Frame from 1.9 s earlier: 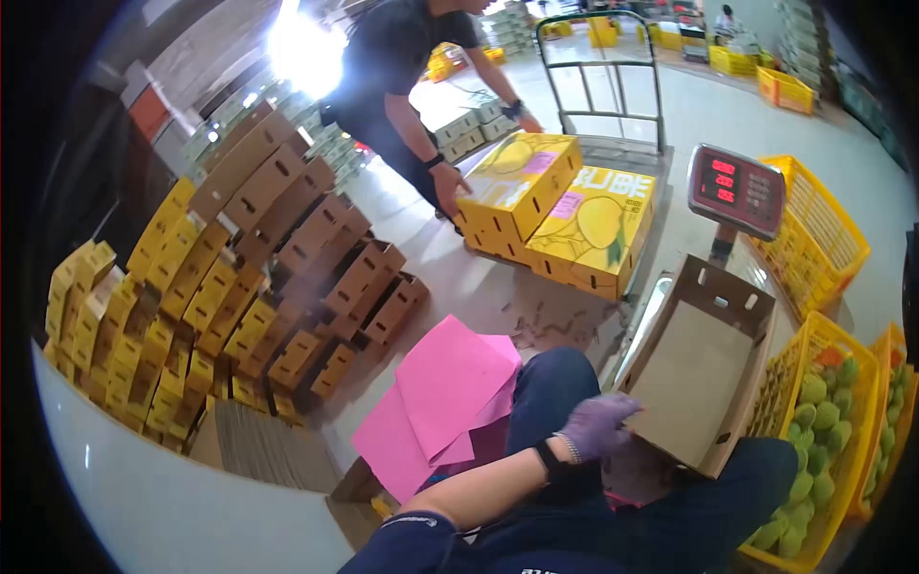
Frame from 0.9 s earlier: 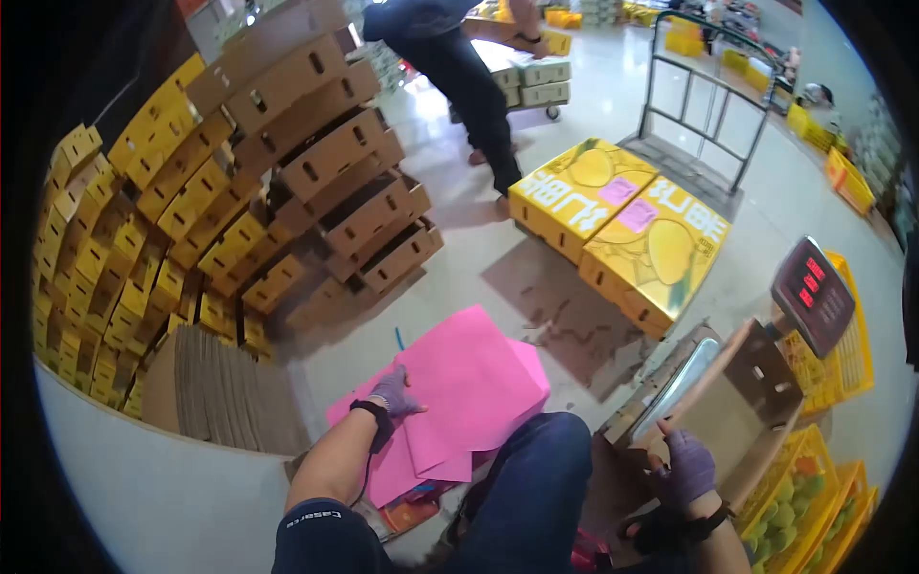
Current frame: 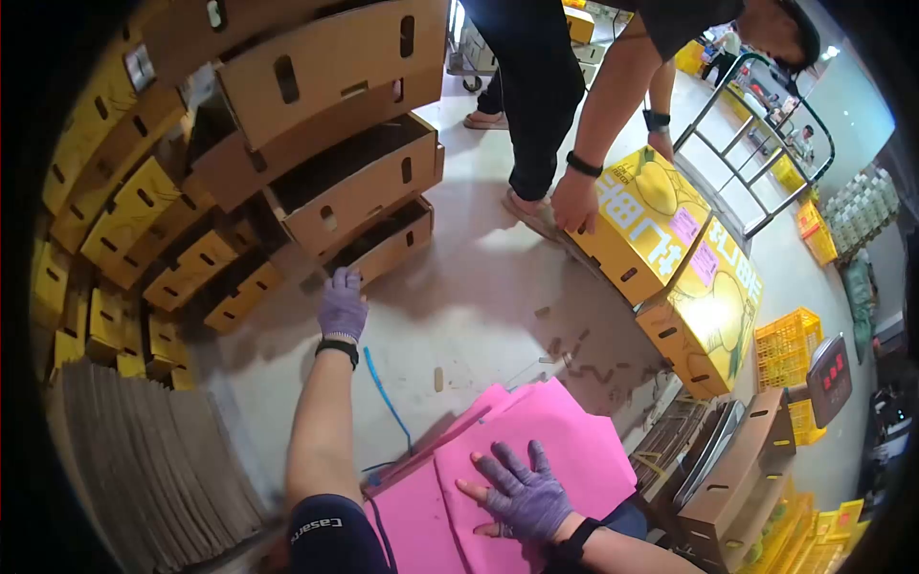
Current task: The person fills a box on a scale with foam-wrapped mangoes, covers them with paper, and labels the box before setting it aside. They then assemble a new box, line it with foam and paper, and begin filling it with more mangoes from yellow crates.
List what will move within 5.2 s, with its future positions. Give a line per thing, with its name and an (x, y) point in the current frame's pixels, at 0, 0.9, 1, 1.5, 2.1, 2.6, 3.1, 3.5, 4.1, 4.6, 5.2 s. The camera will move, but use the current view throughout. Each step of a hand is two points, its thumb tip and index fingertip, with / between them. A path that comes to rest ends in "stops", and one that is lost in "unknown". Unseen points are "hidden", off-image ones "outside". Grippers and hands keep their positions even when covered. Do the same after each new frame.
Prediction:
stack of brown cardboard boxes: (337, 151) (365, 139) (379, 136) (407, 165) (490, 165) stops
stack of yellow box lids: (151, 222) (151, 222) (151, 222) (151, 222) (151, 222) (151, 222) (151, 222) (96, 300) (58, 253) hidden hidden
left hand: (359, 298)/(345, 264) (413, 313)/(406, 303) (419, 325)/(412, 317) (473, 404)/(461, 395) (345, 437)/(349, 422) (248, 329)/(228, 323) (215, 266)/(204, 237) (217, 271)/(206, 252) (220, 283)/(216, 271) (223, 275)/(217, 273) (223, 319)/(216, 304)
right hand: (480, 530)/(462, 481) (484, 529)/(467, 479) (486, 529)/(469, 481) (484, 532)/(469, 481) (483, 533)/(468, 482) (387, 560)/(358, 523) (397, 558)/(376, 522) (408, 553)/(386, 516) unknown

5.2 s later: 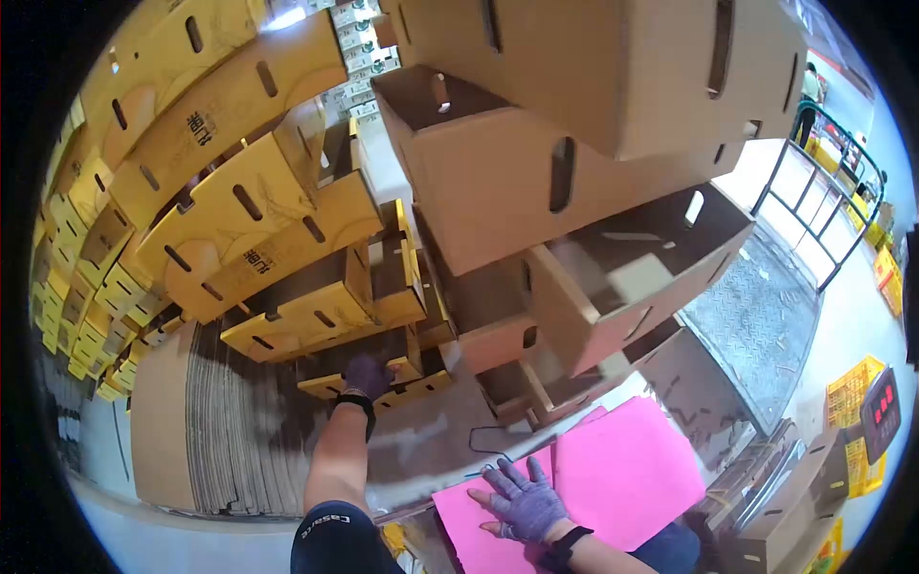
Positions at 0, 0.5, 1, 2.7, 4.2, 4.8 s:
stack of yellow box lids: (266, 237) (257, 184) (224, 140) (231, 268) (350, 372) (328, 362)
left hand: (397, 369)/(387, 356) (404, 384)/(390, 371) (425, 444)/(406, 430) (433, 482)/(441, 470) (401, 482)/(390, 461) (404, 474)/(390, 444)

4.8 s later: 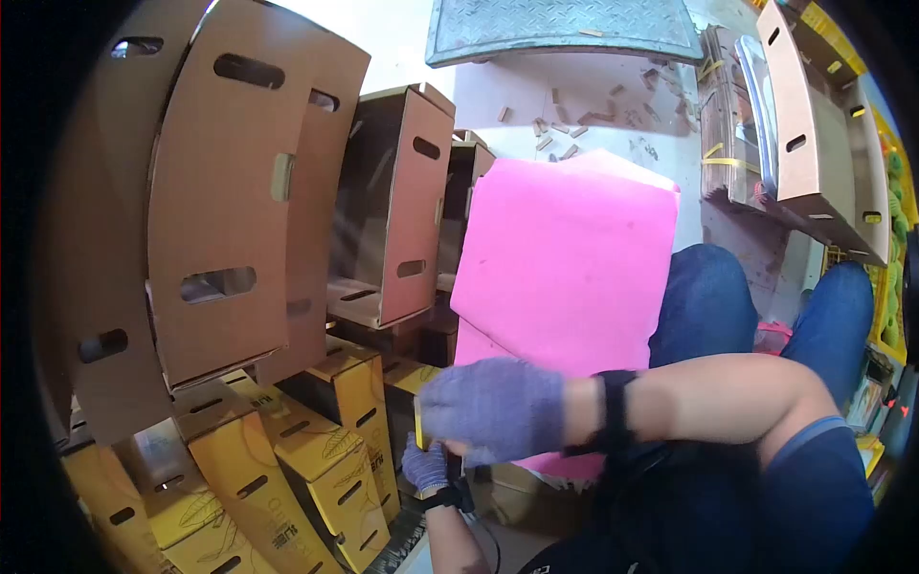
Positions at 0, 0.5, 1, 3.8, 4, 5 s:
stack of yellow box lids: (280, 474) (240, 521) hidden outside stops
white foam net sheet: hidden hidden hidden (890, 193) (845, 171) (805, 176)
left hand: (434, 433)/(405, 426) (437, 455)/(406, 444) (817, 344)/(835, 301) (888, 294)/(897, 231) (861, 248)/(874, 207) (828, 211)/(825, 182)
right hand: (455, 441)/(436, 421) (868, 263)/(860, 258) (850, 379)/(848, 382) unknown

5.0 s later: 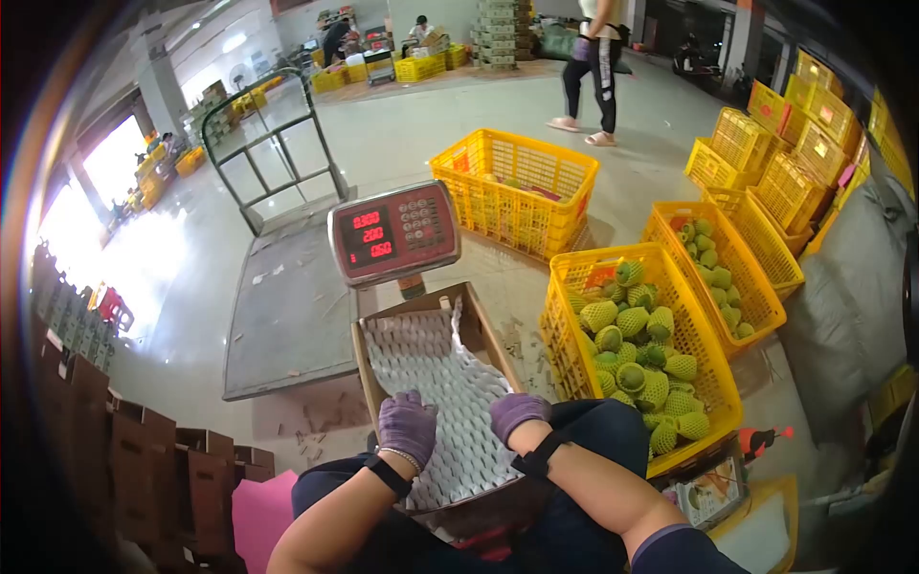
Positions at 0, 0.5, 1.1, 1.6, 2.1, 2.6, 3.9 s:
pink paper sheet: (266, 517) (266, 517) (266, 517) (266, 517) (265, 535) (270, 531) (407, 452)
left hand: (430, 437)/(418, 411) (438, 423)/(442, 383) (392, 386)/(382, 350) (286, 525)/(286, 531) (300, 509)/(292, 512) (279, 516)/(255, 513) (460, 548)/(459, 533)
right hand: (500, 415)/(501, 415) (468, 428)/(482, 402) (465, 423)/(466, 407) (504, 413)/(518, 404) (508, 409)/(529, 392) (509, 409)/(529, 386) (482, 420)/(476, 393)

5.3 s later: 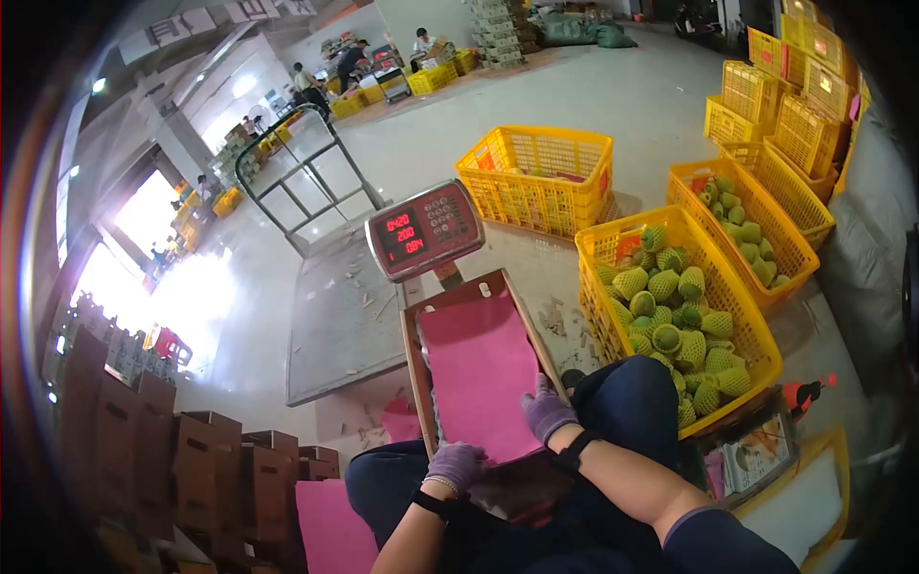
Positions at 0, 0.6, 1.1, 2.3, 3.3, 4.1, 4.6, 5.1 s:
foam-wrapped mango: hidden hidden hidden hidden (668, 314) (557, 429) (486, 416) (487, 434)
left hand: (487, 463)/(479, 459) (385, 444)/(382, 426) (409, 438)/(408, 436) (329, 536)/(296, 520) (450, 378)/(429, 353) (532, 405)/(568, 413) (506, 426)/(486, 403) (502, 448)/(483, 419)
right hand: (528, 403)/(527, 390) (640, 356)/(639, 354) (629, 328)/(627, 330) (676, 424)/(682, 417) (676, 326)/(686, 303) (572, 392)/(562, 404) (663, 368)/(664, 352) (666, 398)/(683, 375)

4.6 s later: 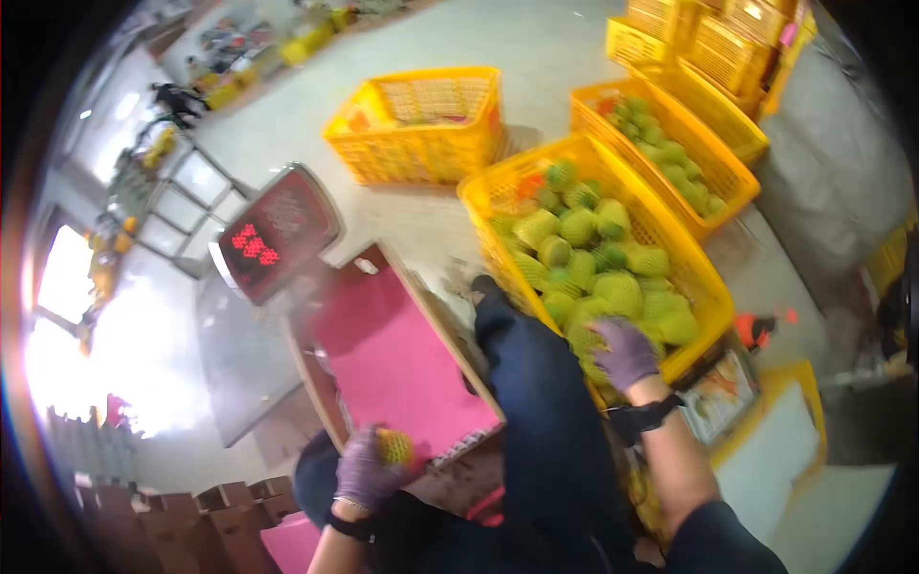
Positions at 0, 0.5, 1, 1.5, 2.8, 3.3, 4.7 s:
foam-wrapped mango: hidden (610, 358) (469, 449) (443, 434) (405, 407) (426, 416) (466, 411)
foam-wrapped mango: hidden hidden hidden (586, 317) (324, 419) (332, 425) (416, 433)
left hand: (417, 455)/(388, 432) (426, 465)/(398, 434) (446, 457)/(451, 416) (455, 446)/(446, 418) (294, 423)/(316, 396) (321, 430)/(317, 404) (456, 447)/(450, 404)
right hand: (591, 345)/(591, 326) (601, 364)/(617, 333) (489, 452)/(481, 393) (568, 329)/(586, 302) (393, 390)/(384, 369) (428, 422)/(406, 399) (574, 333)/(573, 307)

